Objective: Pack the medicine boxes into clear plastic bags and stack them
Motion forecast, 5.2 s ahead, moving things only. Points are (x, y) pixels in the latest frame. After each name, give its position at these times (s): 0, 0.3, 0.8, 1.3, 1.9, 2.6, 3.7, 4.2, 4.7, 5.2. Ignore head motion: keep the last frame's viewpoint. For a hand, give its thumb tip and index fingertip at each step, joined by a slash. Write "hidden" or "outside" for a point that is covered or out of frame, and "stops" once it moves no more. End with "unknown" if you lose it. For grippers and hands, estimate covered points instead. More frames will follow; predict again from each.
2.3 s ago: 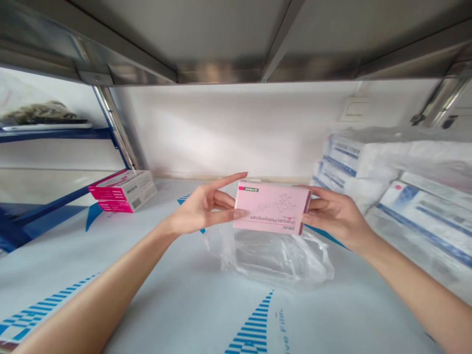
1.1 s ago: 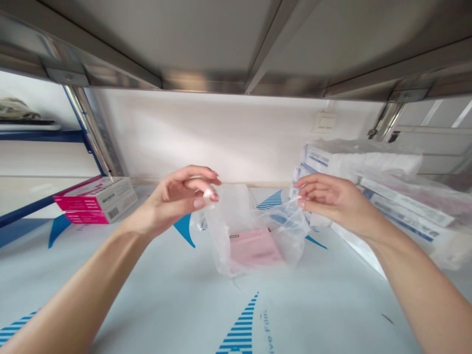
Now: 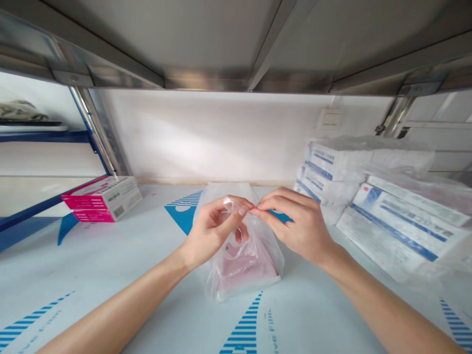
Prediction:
pale pink medicine box: (247, 267) (246, 267) (245, 270) (254, 274) (257, 272) (259, 278) (256, 270) (255, 280) (252, 279) (297, 305)
clear plastic bag: (245, 256) (245, 255) (245, 258) (256, 260) (256, 266) (253, 278) (251, 269) (244, 280) (244, 279) (290, 300)
left hand: (248, 206)/(251, 213) (249, 206)/(252, 210) (251, 218)/(254, 219) (249, 218)/(242, 216) (213, 306)/(207, 295) (218, 284)/(217, 282) (194, 319)/(198, 320) (218, 281)/(214, 275) (220, 282)/(217, 286) (254, 273)/(250, 290)
right hand: (256, 208)/(258, 216) (260, 205)/(264, 209) (249, 225)/(258, 215) (255, 217)/(254, 215) (285, 229)/(287, 231) (241, 246)/(253, 256) (250, 235)/(259, 242) (240, 260)/(229, 261) (262, 319)/(237, 256) (315, 338)/(279, 274)

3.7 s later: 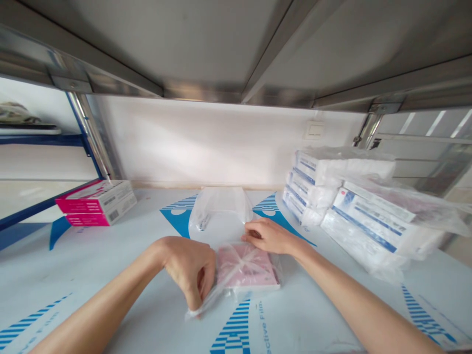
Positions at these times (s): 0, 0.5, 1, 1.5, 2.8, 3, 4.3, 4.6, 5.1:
pale pink medicine box: (248, 268) (248, 277) (246, 276) (279, 294) (383, 186) (390, 181) (369, 188) stops
clear plastic bag: (243, 267) (238, 278) (238, 276) (271, 288) (377, 185) (383, 180) (369, 185) stops
left hand: (192, 313)/(195, 314) (213, 278)/(210, 272) (215, 278)/(213, 283) (246, 266)/(243, 281) (377, 226)/(384, 198) (375, 226)/(382, 198) (198, 217)/(208, 203) (194, 219)/(204, 219) (205, 224)/(210, 218)
right hand: (243, 236)/(251, 243) (234, 259)/(223, 260) (253, 310)/(231, 255) (298, 323)/(268, 269) (383, 188)/(374, 184) (390, 171)/(387, 163) (246, 213)/(247, 219) (242, 223)/(241, 216) (250, 223)/(241, 223)

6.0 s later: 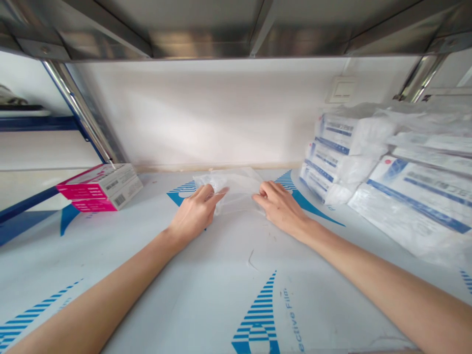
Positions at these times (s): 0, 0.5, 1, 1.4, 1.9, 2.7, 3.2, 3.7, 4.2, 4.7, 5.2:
clear plastic bag: (235, 189) (232, 190) (236, 192) (239, 194) (236, 197) (239, 201) (249, 220) (257, 233) (216, 216) stops
left hand: (210, 200)/(226, 191) (209, 200)/(220, 194) (212, 199)/(212, 200) (207, 202)/(217, 200) (213, 199)/(217, 193) (211, 203)/(220, 196) (222, 239)/(229, 207) (227, 259)/(236, 224) (232, 228)/(246, 200) (153, 180)/(163, 177) (133, 202)/(138, 203)
right hand: (268, 198)/(258, 203) (271, 195)/(255, 193) (259, 199)/(262, 203) (268, 197)/(263, 199) (265, 198)/(255, 190) (272, 202)/(255, 193) (282, 235)/(263, 214) (298, 255)/(271, 216) (269, 227)/(263, 213) (197, 190)/(179, 175) (77, 185)/(64, 173)

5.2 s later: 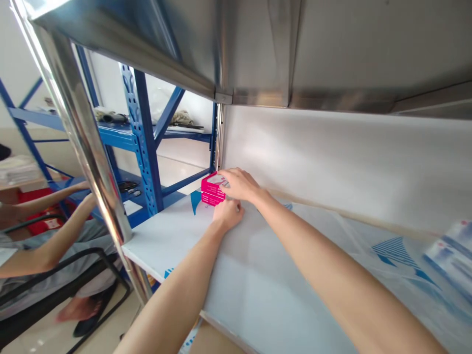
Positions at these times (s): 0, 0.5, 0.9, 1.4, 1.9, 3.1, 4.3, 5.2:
clear plastic bag: (343, 258) (343, 258) (343, 258) (343, 258) (343, 258) (343, 258) (343, 258) (397, 292)
magenta and white medicine box: (216, 184) (226, 188) (232, 186) (311, 198) (435, 249) outside (444, 313) (448, 299)
left hand: (240, 207)/(239, 209) (242, 213)/(244, 211) (246, 214)/(248, 214) (277, 213)/(280, 203) (422, 253)/(404, 234) (414, 277)/(439, 271) (397, 291)/(380, 268) (399, 278)/(387, 256)
right hand: (223, 185)/(216, 174) (234, 197)/(212, 181) (243, 191)/(226, 181) (342, 205)/(319, 191) (470, 281)/(456, 242) outside (454, 340)/(409, 279) (433, 302)/(411, 247)

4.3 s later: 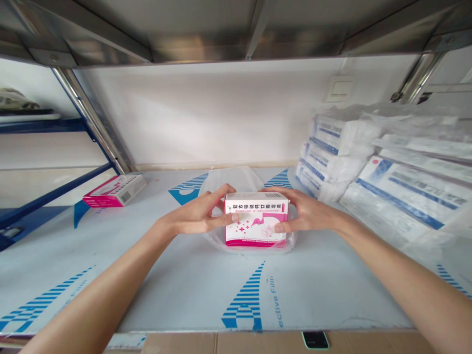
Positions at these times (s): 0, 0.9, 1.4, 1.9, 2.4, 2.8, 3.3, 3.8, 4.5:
clear plastic bag: (251, 231) (250, 215) (253, 208) (255, 208) (251, 212) (252, 210) (251, 215) (255, 215) (255, 218)
magenta and white medicine box: (256, 219) (250, 210) (249, 222) stops
left hand: (238, 217)/(239, 203) (242, 206)/(240, 192) (200, 199)/(212, 207) (213, 185)/(231, 175) (266, 189)/(261, 204) (263, 179)/(265, 191) (260, 189)/(262, 194) (252, 196)/(261, 202) (242, 238)/(240, 238)
right hand: (272, 231)/(257, 202) (269, 211)/(262, 178) (293, 177)/(293, 165) (293, 168)/(306, 170) (264, 190)/(254, 173) (266, 183)/(267, 186) (262, 204)/(253, 202) (263, 190)/(256, 180) (270, 196)/(275, 199)

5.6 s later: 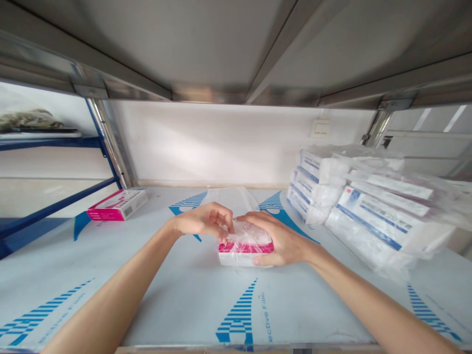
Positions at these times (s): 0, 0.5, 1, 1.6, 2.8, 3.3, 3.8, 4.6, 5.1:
clear plastic bag: (246, 242) (319, 250) (341, 239) (334, 241) stops
magenta and white medicine box: (246, 245) (321, 252) (347, 243) (337, 245) stops
clear plastic bag: (227, 199) (227, 199) (227, 199) (227, 199) (230, 203) (232, 209) (232, 206) (233, 210) (236, 225)
left hand: (228, 241)/(226, 236) (292, 256)/(295, 246) (318, 259)/(321, 250) (226, 218)/(230, 220) (208, 212)/(213, 210) (201, 220)/(222, 216) (212, 214)/(212, 214) (206, 215)/(216, 208) (216, 238)/(223, 215)
right hand: (255, 267)/(238, 223) (319, 257)/(320, 226) (318, 241)/(314, 220) (267, 228)/(263, 228) (258, 211)/(247, 207) (257, 212)/(251, 211) (261, 215)/(251, 212) (258, 215)/(251, 212) (256, 234)/(251, 219)

